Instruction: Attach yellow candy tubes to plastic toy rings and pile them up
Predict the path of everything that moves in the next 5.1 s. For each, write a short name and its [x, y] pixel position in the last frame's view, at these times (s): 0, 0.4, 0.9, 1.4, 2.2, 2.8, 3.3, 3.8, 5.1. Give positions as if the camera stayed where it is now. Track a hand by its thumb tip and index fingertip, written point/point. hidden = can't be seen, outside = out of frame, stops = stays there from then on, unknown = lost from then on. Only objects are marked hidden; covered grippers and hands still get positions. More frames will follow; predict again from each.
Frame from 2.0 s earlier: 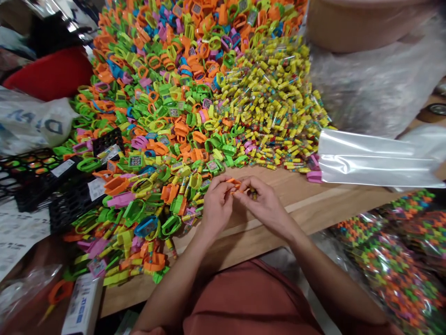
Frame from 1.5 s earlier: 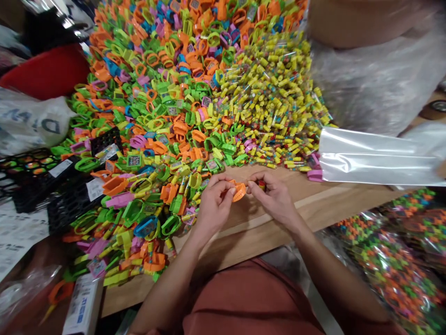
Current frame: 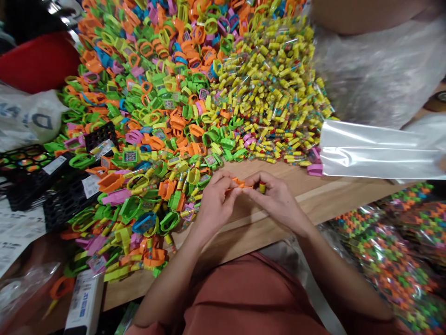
orange toy ring: [239, 183] [241, 185] [223, 181] [225, 187] [232, 189] [237, 191] [121, 176] [113, 183] [113, 183]
yellow candy tube: [262, 188] [258, 187] [252, 185] [243, 189] [238, 198] [241, 199] hidden hidden hidden
left hand: [240, 188]/[240, 194] [241, 192]/[242, 198] [232, 188]/[229, 190] [231, 192]/[230, 189] [230, 197]/[237, 195] [231, 201]/[243, 199] [149, 173]/[140, 162] unknown
right hand: [245, 189]/[245, 187] [241, 191]/[245, 194] [244, 191]/[238, 171] [242, 194]/[235, 183] [237, 203]/[229, 193] [238, 199]/[238, 204] [261, 162]/[254, 159] [259, 162]/[255, 160] [237, 187]/[232, 184]

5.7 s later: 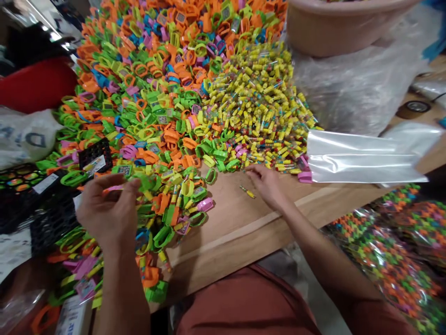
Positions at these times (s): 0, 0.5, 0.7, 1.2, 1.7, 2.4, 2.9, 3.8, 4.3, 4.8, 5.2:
green toy ring: [146, 183] [128, 197] stops
green toy ring: hidden hidden [220, 178] [218, 182] [218, 183] [220, 190] [221, 192] [219, 201] hidden hidden hidden
yellow candy tube: hidden hidden [239, 180] [233, 190] [231, 195] [234, 204] [235, 206] [230, 211] hidden hidden hidden
green toy ring: hidden hidden hidden hidden hidden hidden hidden hidden [231, 168] [233, 161] [219, 158]
left hand: [150, 178]/[138, 177] [214, 182]/[218, 182] [221, 178]/[220, 176] [223, 190]/[216, 188] [223, 191]/[217, 190] [224, 195]/[218, 195] [224, 197]/[218, 197] [224, 205]/[221, 206] [189, 171]/[192, 170] [234, 163]/[230, 163] [231, 160]/[222, 165]
right hand: [246, 174]/[242, 172] [248, 174]/[248, 165] [238, 183]/[235, 180] [233, 194]/[226, 190] [234, 197]/[226, 191] [237, 200]/[236, 211] [236, 200]/[232, 205] [231, 207]/[225, 209] [257, 196]/[243, 197] [252, 188]/[247, 192] [253, 193]/[248, 192]

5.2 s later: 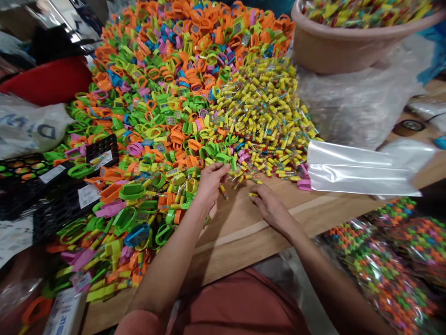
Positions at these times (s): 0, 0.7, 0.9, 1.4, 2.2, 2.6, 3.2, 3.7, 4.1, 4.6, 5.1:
green toy ring: [224, 160] [234, 180] [234, 181] [210, 178] hidden hidden hidden hidden hidden hidden hidden
yellow candy tube: [254, 195] [245, 189] [245, 193] [219, 197] hidden hidden hidden hidden hidden hidden hidden
green toy ring: hidden hidden hidden hidden hidden [225, 176] [227, 176] [224, 186] [164, 178] stops
yellow candy tube: hidden hidden hidden hidden hidden [233, 182] [237, 187] [232, 196] hidden hidden hidden
left hand: [235, 163]/[226, 167] [241, 187]/[232, 187] [239, 187]/[232, 188] [214, 186]/[203, 184] [225, 166]/[223, 169] [225, 177]/[226, 174] [226, 185]/[234, 183] [220, 196]/[228, 197] [200, 171]/[202, 172] [225, 176]/[227, 175] [229, 185]/[237, 182]
right hand: [253, 196]/[249, 195] [247, 193]/[241, 188] [248, 194]/[240, 189] [237, 192]/[232, 187] [224, 202]/[219, 201] [234, 186]/[228, 181] [236, 190]/[233, 181] [227, 199]/[225, 195] [237, 184]/[236, 184] [237, 182]/[235, 179] [237, 188]/[231, 182]

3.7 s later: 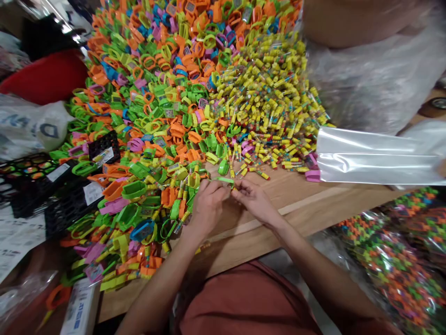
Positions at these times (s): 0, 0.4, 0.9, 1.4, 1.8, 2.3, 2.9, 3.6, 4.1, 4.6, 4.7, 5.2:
green toy ring: [226, 181] [163, 174] [163, 174] [163, 174] [163, 174] hidden hidden hidden hidden hidden hidden hidden
green toy ring: [224, 167] [224, 167] [227, 165] [231, 169] [235, 174] hidden hidden hidden hidden hidden hidden hidden
yellow candy tube: hidden hidden [240, 172] [241, 177] [243, 185] hidden hidden hidden hidden hidden hidden hidden
yellow toy ring: hidden hidden hidden hidden hidden [211, 157] [222, 155] [219, 166] [225, 169] [228, 173] stops
yellow candy tube: hidden hidden hidden hidden hidden hidden [238, 172] [241, 179] [239, 183] [240, 187] [241, 186] [237, 189]
left hand: [222, 191]/[231, 191] [200, 166]/[203, 166] [227, 169]/[229, 168] [231, 179]/[240, 175] [233, 184]/[242, 183] [186, 159]/[194, 155] [221, 155]/[219, 158] [224, 169]/[219, 172] [228, 174]/[222, 177] [230, 178]/[223, 179] stops
right hand: [229, 193]/[227, 189] [240, 177]/[239, 177] [240, 175]/[237, 173] [240, 182]/[233, 175] [240, 182]/[240, 187] [239, 179]/[225, 177] [237, 175]/[237, 170] [238, 180]/[238, 179] [240, 185]/[233, 180] [241, 187]/[237, 190] [243, 186]/[238, 190] [241, 191]/[233, 187]

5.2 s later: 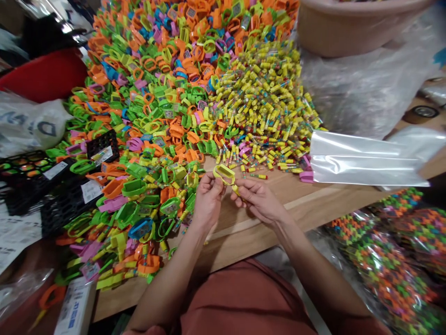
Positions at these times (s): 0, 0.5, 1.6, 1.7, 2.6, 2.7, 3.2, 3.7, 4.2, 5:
green toy ring: hidden hidden hidden hidden [226, 172] [227, 172] [199, 169] hidden hidden hidden
yellow candy tube: hidden hidden hidden hidden [236, 182] [236, 183] [211, 180] hidden hidden hidden
green toy ring: hidden hidden hidden hidden hidden hidden hidden hidden [230, 162] [232, 171]
yellow candy tube: hidden hidden hidden hidden hidden hidden hidden hidden [241, 173] [242, 184]
left hand: [226, 177]/[220, 180] [224, 185]/[219, 186] [215, 173]/[218, 174] [217, 173]/[219, 176] [225, 181]/[232, 182] [226, 183]/[232, 184] [193, 180]/[200, 184] [217, 144]/[213, 148] [234, 168]/[227, 169] [235, 175]/[231, 176]
right hand: [238, 190]/[231, 186] [238, 191]/[232, 194] [241, 171]/[238, 164] [241, 171]/[236, 162] [235, 185]/[230, 180] [235, 187]/[231, 183] [238, 184]/[235, 178] [256, 178]/[258, 178] [239, 174]/[233, 171] [245, 182]/[239, 181]

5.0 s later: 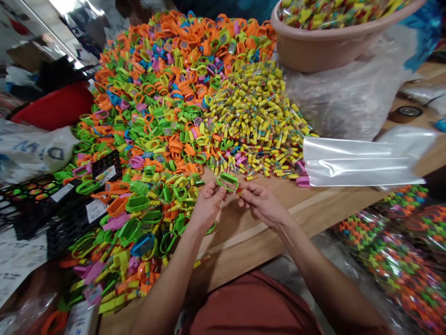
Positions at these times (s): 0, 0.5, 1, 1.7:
green toy ring: [228, 182] [207, 187] hidden hidden
yellow candy tube: [238, 195] [218, 202] hidden hidden
left hand: [231, 186]/[228, 187] [208, 195]/[205, 197] [194, 163]/[195, 165] [225, 185]/[228, 186]
right hand: [240, 193]/[236, 191] [228, 196]/[224, 195] [246, 181]/[244, 181] [235, 181]/[235, 177]

